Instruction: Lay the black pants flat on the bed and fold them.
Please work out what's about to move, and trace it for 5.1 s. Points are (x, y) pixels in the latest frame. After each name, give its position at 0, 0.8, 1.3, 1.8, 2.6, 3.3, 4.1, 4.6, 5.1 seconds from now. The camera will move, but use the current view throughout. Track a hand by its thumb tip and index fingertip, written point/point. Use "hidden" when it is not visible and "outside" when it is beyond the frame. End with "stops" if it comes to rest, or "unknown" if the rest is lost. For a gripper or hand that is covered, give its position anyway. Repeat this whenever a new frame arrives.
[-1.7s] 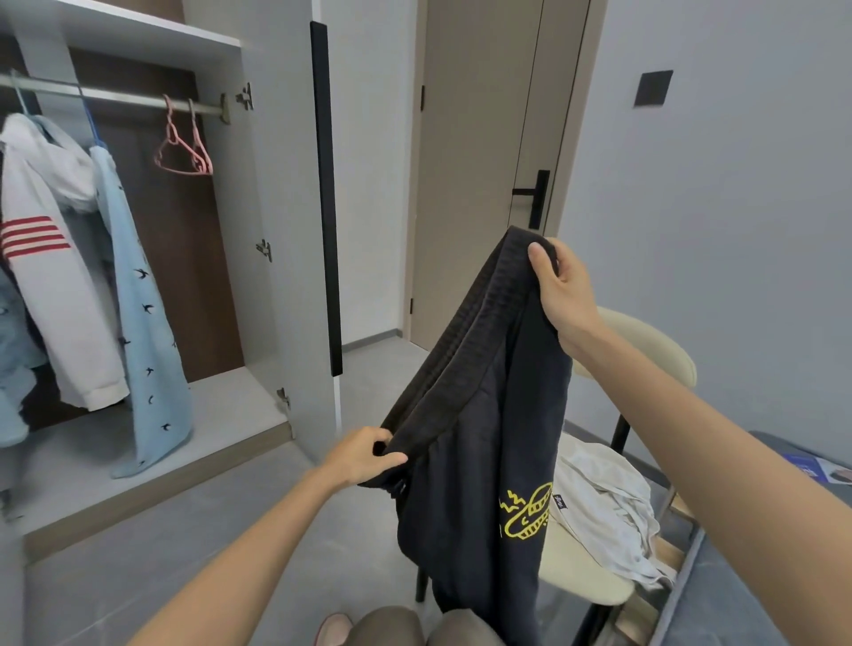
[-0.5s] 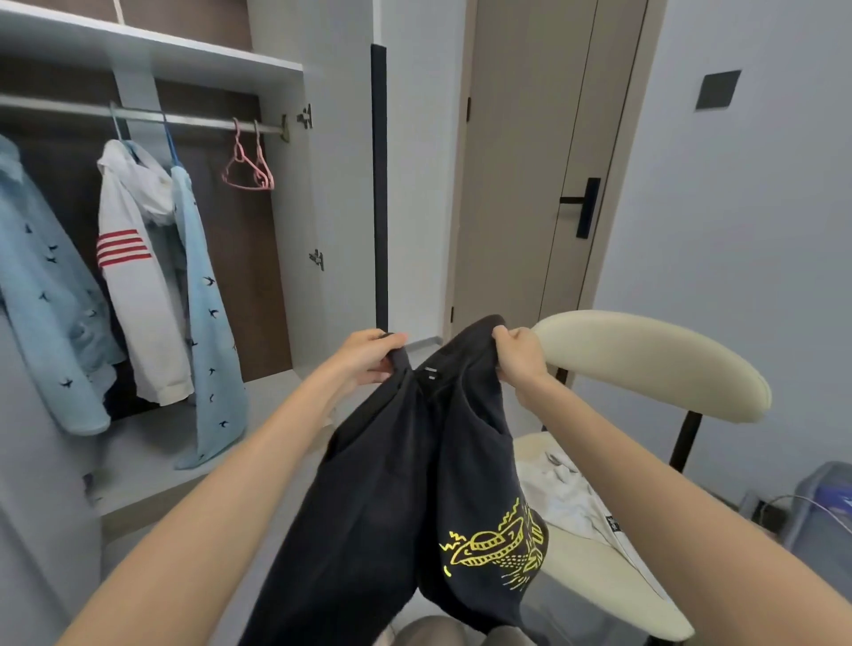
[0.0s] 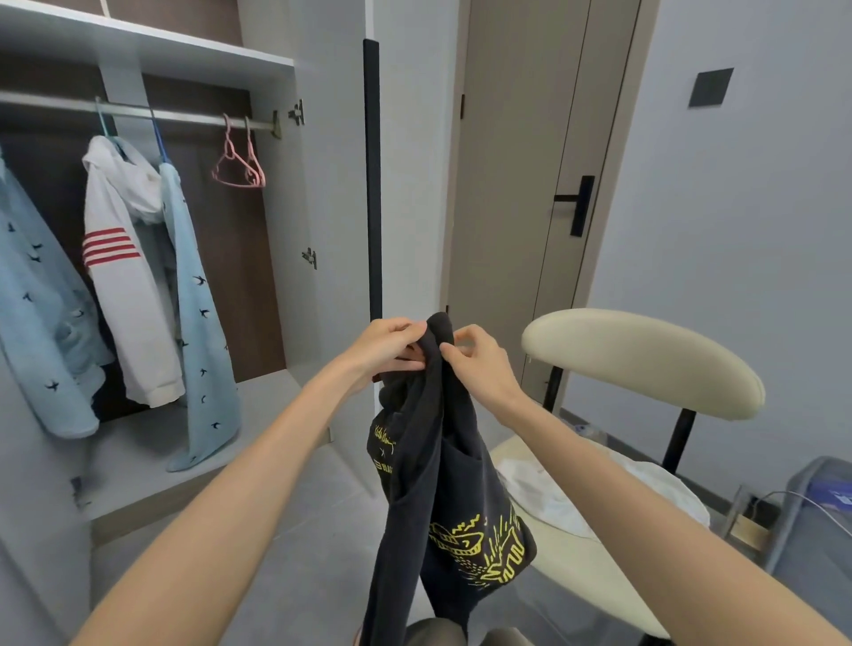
black pants with yellow print: (437, 480) (444, 434) (372, 447) (437, 416) (548, 437) outside outside outside outside
left hand: (426, 324)/(431, 340) (399, 337)/(360, 331) (396, 292)/(371, 276) (427, 275)/(398, 267) (632, 314)/(606, 299) outside outside outside outside
right hand: (443, 341)/(446, 341) (473, 292)/(463, 282) (475, 330)/(474, 319) (516, 285)/(515, 275) (664, 318)/(654, 301) outside outside outside outside

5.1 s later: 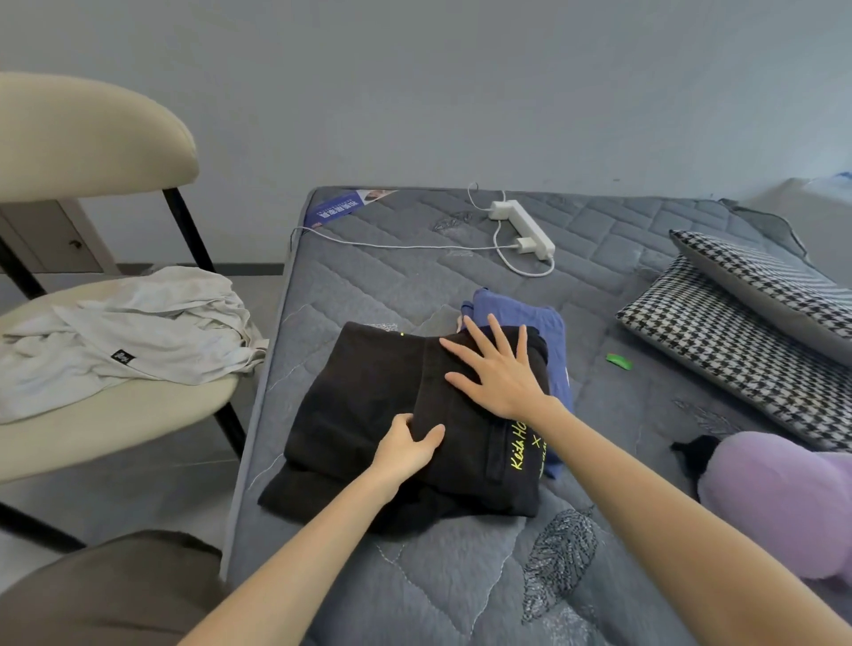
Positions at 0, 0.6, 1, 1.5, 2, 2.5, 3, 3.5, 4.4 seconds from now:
black pants with yellow print: (410, 406) (409, 409) (412, 413) (354, 417) (346, 418) (344, 415) (343, 419) (341, 424) (354, 409)
left hand: (441, 423)/(414, 415) (443, 437)/(440, 393) (418, 434)/(426, 404) (283, 369)/(346, 384) (315, 400)/(318, 392) (307, 483)/(308, 427) (242, 452)/(268, 441) (228, 478)/(257, 471) (319, 399)/(309, 368)
right hand: (448, 369)/(443, 338) (507, 373)/(541, 344) (491, 380)/(534, 359) (386, 350)/(381, 338) (347, 416)/(364, 378) (343, 497)/(359, 449) (370, 506)/(373, 497) (385, 523)/(378, 516) (355, 365)/(352, 341)

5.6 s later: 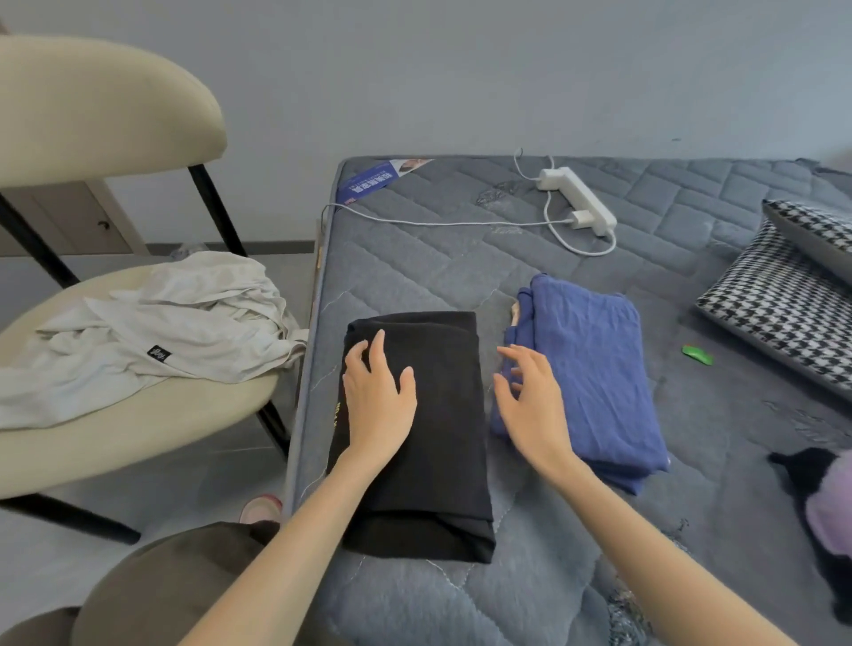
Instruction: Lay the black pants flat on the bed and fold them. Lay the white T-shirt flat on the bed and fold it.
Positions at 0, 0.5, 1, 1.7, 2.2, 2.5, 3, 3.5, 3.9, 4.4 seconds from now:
stack of folded blue clothes: (588, 380) (576, 377) (582, 379) (581, 361) (440, 393) (410, 431) (397, 426) stops
left hand: (405, 363)/(374, 326) (535, 349)/(500, 333) (570, 336)/(531, 324) (567, 303)/(524, 266) (410, 322)/(366, 286) (382, 381)/(358, 355) (384, 354)/(371, 309) (384, 378)/(372, 345) (319, 363)/(307, 324) (113, 391)/(88, 352)
right hand: (497, 374)/(500, 347) (614, 367)/(665, 362) (607, 346)/(652, 350) (609, 322)/(651, 288) (473, 329)/(521, 279) (459, 384)/(491, 351) (425, 356)/(433, 311) (412, 376)/(420, 340) (399, 343)/(378, 352) (252, 355)/(245, 334)

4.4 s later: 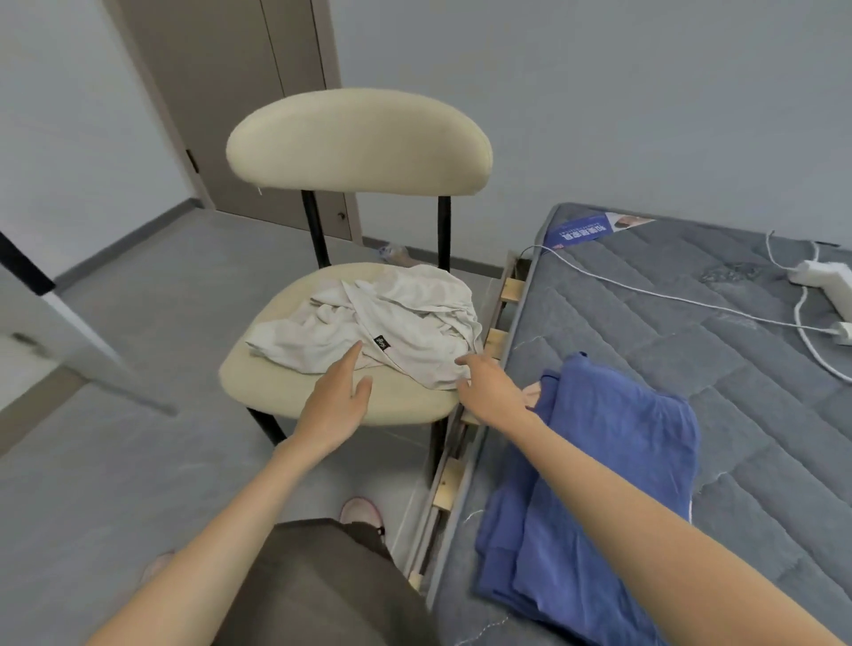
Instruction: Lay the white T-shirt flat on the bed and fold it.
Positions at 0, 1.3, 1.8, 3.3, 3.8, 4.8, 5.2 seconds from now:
white T-shirt: (379, 326) (365, 316) (354, 344) (384, 355) (392, 369) (376, 384) (337, 394)
left hand: (368, 375)/(358, 338) (322, 283)/(302, 218) (269, 256)/(288, 257) (305, 392)/(309, 361) (304, 376)/(295, 362) (302, 324)/(284, 319) (226, 278)/(202, 265)
right hand: (463, 379)/(458, 356) (370, 206)/(356, 220) (354, 243)/(385, 278) (350, 397)/(355, 393) (408, 432)/(402, 425) (370, 324)/(352, 312) (360, 302)/(318, 260)

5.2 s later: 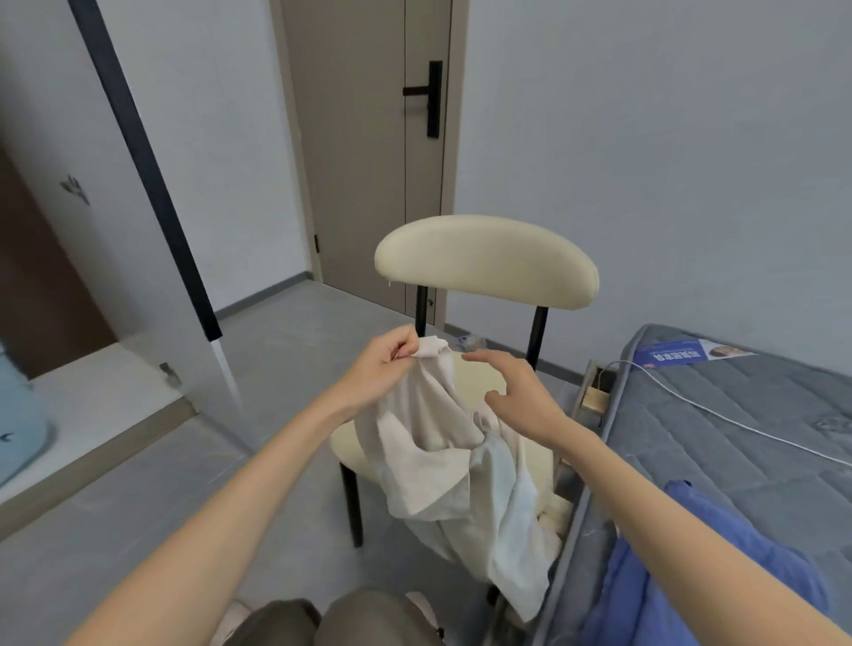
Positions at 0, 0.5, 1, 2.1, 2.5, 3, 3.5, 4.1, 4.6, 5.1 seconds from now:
white T-shirt: (453, 473) (324, 488) (271, 474) (131, 476) (159, 476) (183, 562) hidden hidden hidden hidden
left hand: (402, 362)/(400, 353) (265, 299)/(263, 303) (201, 268)/(171, 273) outside outside (24, 185)/outside outside unknown
right hand: (494, 396)/(464, 356) (371, 380)/(375, 384) (302, 275)/(347, 275) (356, 122)/(364, 162) (354, 93)/(365, 120) (428, 73)/(426, 110) outside unknown

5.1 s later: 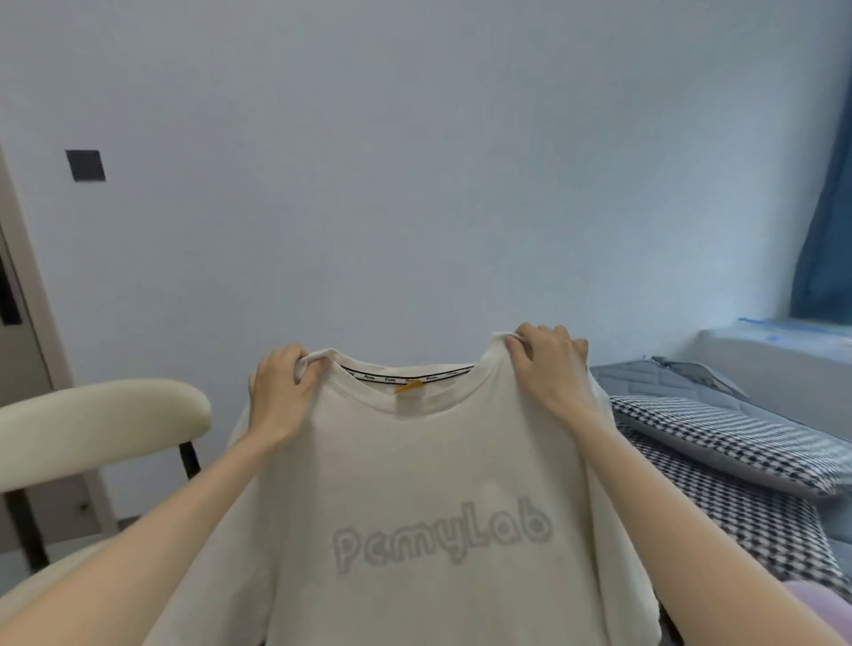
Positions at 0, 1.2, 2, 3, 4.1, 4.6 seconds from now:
white T-shirt: (437, 533) (422, 579) (408, 584) (412, 604) (422, 622) (395, 597)
left hand: (322, 354)/(303, 379) (361, 491)/(350, 503) (327, 497)/(320, 497) (251, 570)/(246, 587) (286, 535)/(275, 567) (207, 527)/(211, 538)
right hand: (515, 333)/(517, 348) (468, 478)/(471, 490) (409, 512)/(399, 501) (335, 564)/(338, 537) (315, 537)/(317, 535) (319, 526)/(317, 520)

